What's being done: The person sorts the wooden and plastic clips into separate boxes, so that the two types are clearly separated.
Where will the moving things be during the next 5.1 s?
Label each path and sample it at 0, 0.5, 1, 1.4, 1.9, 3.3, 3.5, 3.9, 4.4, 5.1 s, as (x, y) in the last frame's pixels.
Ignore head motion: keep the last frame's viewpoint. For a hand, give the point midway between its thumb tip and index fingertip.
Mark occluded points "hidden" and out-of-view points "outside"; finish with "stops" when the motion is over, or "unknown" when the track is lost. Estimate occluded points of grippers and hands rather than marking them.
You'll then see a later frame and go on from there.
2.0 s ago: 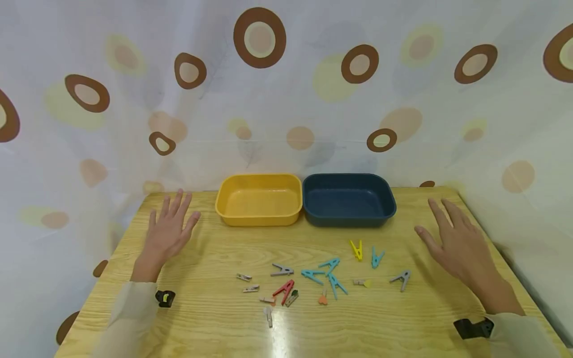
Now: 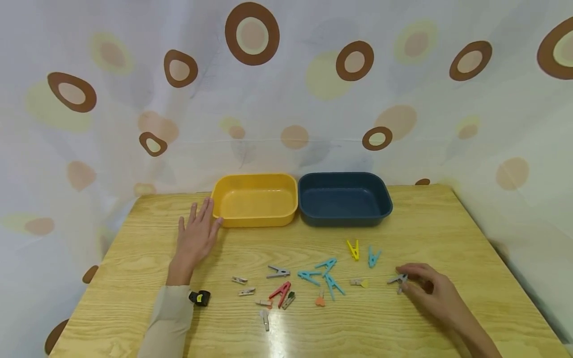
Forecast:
gray plastic clothespin: (400, 281) (397, 283) (383, 264) (361, 243) (345, 230) (291, 209) (284, 207) (267, 201) (247, 201) (232, 203)
right hand: (401, 270) (402, 274) (388, 259) (367, 240) (353, 230) (301, 209) (294, 207) (278, 200) (259, 199) (244, 201)

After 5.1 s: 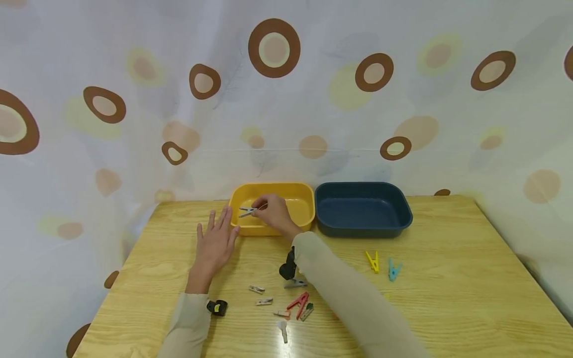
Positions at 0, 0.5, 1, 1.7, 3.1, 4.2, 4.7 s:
right hand: (260, 210) (259, 211) (263, 208) (282, 208) (345, 233) (389, 250) unknown

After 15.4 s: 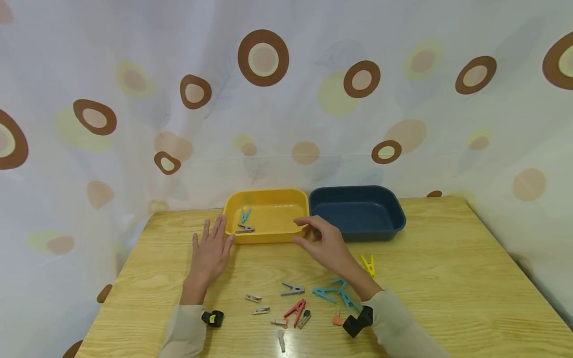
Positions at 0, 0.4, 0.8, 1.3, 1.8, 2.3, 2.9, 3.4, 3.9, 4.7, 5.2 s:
yellow plastic clothespin: (369, 266) (369, 266) (369, 266) (369, 266) (369, 266) (369, 263) (370, 263) (369, 264) (365, 262) (356, 257) (345, 254)
right hand: (300, 229) (318, 232) (339, 238) (355, 245) (368, 251) (370, 257) (372, 260) (372, 262) (370, 260) (361, 258) (351, 255)

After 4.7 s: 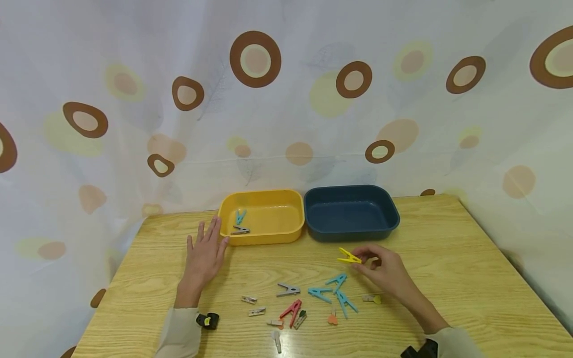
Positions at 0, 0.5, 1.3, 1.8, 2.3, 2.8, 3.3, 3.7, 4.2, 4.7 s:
yellow plastic clothespin: (350, 257) (339, 253) (308, 240) (290, 228) (278, 219) (267, 219) (263, 219) (261, 220) (259, 222) (262, 228)
right hand: (356, 257) (346, 254) (317, 239) (299, 229) (287, 220) (278, 219) (274, 218) stops

